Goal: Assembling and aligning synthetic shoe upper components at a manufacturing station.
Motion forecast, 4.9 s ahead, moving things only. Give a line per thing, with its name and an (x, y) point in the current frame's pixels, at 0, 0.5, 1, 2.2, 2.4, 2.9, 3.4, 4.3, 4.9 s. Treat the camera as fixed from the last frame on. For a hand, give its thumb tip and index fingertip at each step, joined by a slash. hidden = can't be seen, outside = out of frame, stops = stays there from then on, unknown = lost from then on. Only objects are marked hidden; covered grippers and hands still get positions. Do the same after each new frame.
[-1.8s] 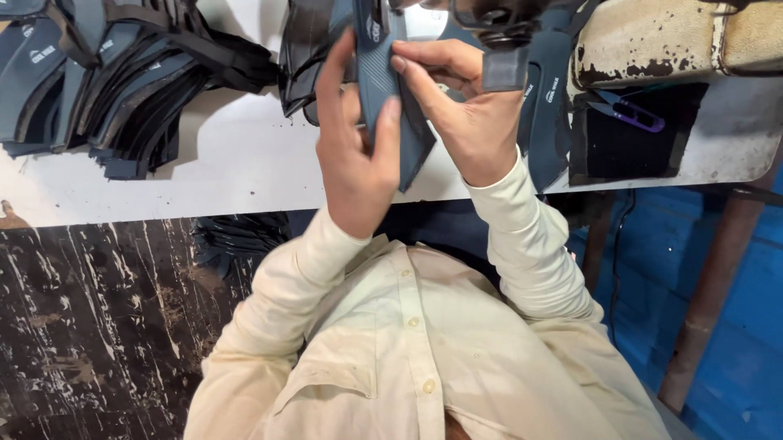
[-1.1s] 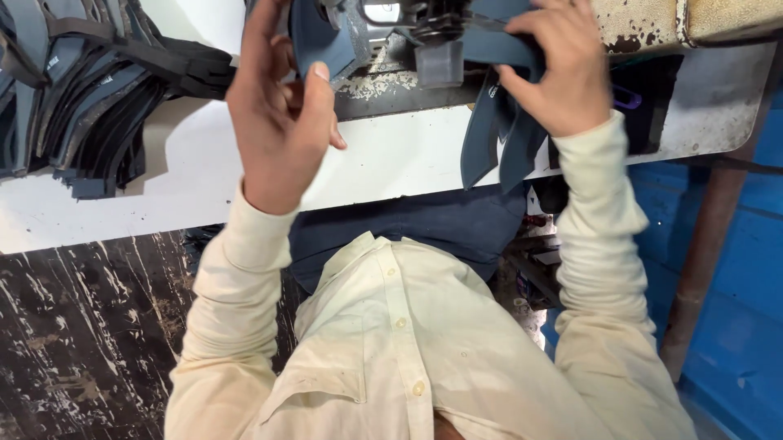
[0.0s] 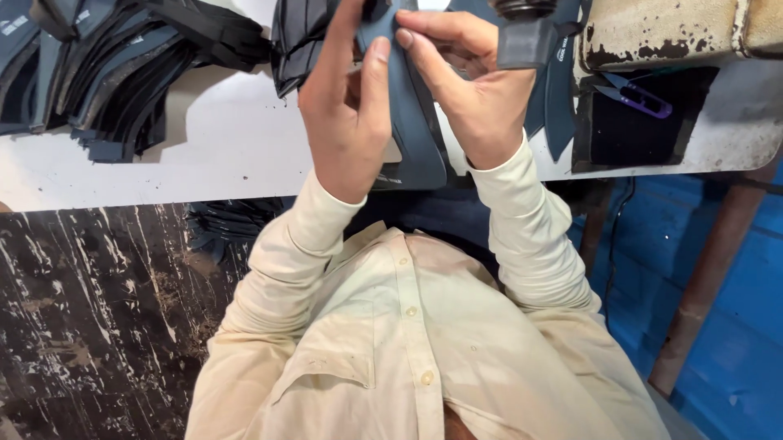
blue-grey shoe upper panel: (412, 110) (381, 75) (388, 17) (367, 9) (392, 17) (376, 11) (385, 23) (383, 69) (357, 4)
left hand: (377, 52)/outside (364, 91)/(336, 21) outside outside outside (357, 2)/(337, 15) (372, 8)/(367, 2) (393, 126)/(340, 53) (352, 5)/outside
right hand: (414, 40)/(409, 16) (411, 40)/(406, 15) (410, 36)/(409, 15) outside (771, 136)/(782, 122) (750, 160)/outside (521, 123)/(522, 78) (407, 39)/(402, 18) (408, 43)/(406, 23)

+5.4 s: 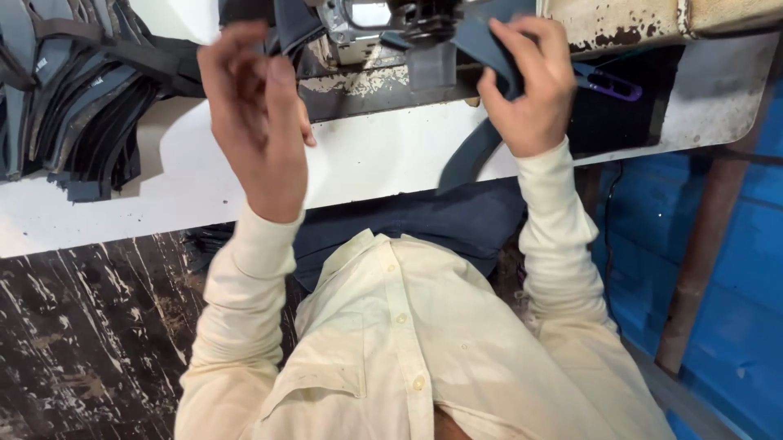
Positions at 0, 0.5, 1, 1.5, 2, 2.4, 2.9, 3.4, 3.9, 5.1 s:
blue-grey shoe upper panel: (493, 64) (362, 131) (367, 132) (342, 103) (334, 51) (343, 43) (336, 38) (335, 45) (329, 37) (347, 99)
left hand: (286, 72)/(276, 48) (352, 123)/(306, 61) (340, 75)/(308, 32) (338, 124)/(294, 62) (319, 30)/(306, 14) (329, 21)/(318, 18) (312, 22)/(314, 9) (319, 35)/(308, 17) (324, 32)/(317, 44) (359, 134)/(298, 74)
right hand: (489, 75)/(492, 39) (423, 143)/(429, 67) (376, 65)/(366, 41) (371, 64)/(360, 42) (367, 60)/(362, 38) (407, 57)/(424, 39) unknown

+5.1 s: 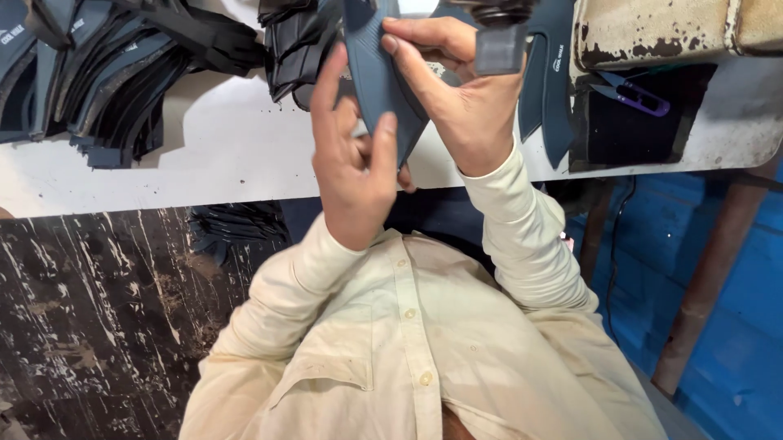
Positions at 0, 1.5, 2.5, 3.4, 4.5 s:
blue-grey shoe upper panel: (379, 79) (332, 15) hidden hidden hidden
blue-grey shoe upper panel: (557, 71) (532, 77) (391, 108) (366, 55) (362, 49)
blue-grey shoe upper panel: hidden (540, 45) (540, 45) (540, 45) (527, 59)
left hand: (385, 118)/(331, 50) (343, 103)/(334, 79) (378, 77)/(336, 11) (358, 36)/(340, 22) (350, 25)/(344, 10)
right hand: (399, 46)/(395, 23) (519, 110)/(541, 67) (404, 54)/(398, 28) (405, 45)/(400, 22) (519, 47)/(526, 21)

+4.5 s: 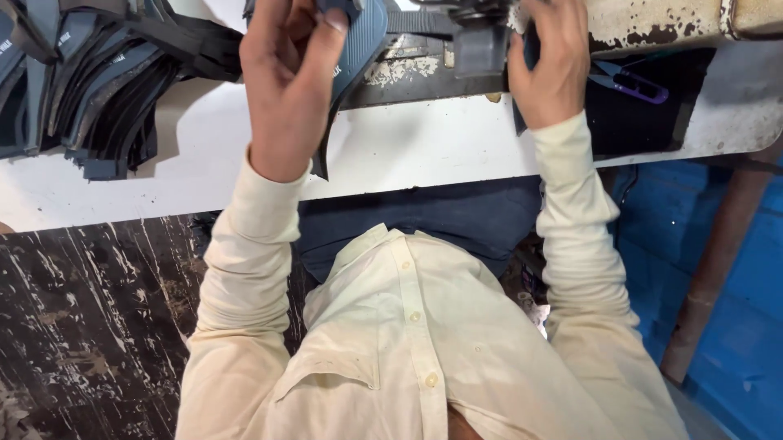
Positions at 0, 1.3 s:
blue-grey shoe upper panel: (357, 46) (362, 25)
blue-grey shoe upper panel: (530, 51) (509, 109)
left hand: (343, 22)/(337, 6) (340, 2)/(334, 16)
right hand: (522, 38)/(528, 11) (779, 141)/outside

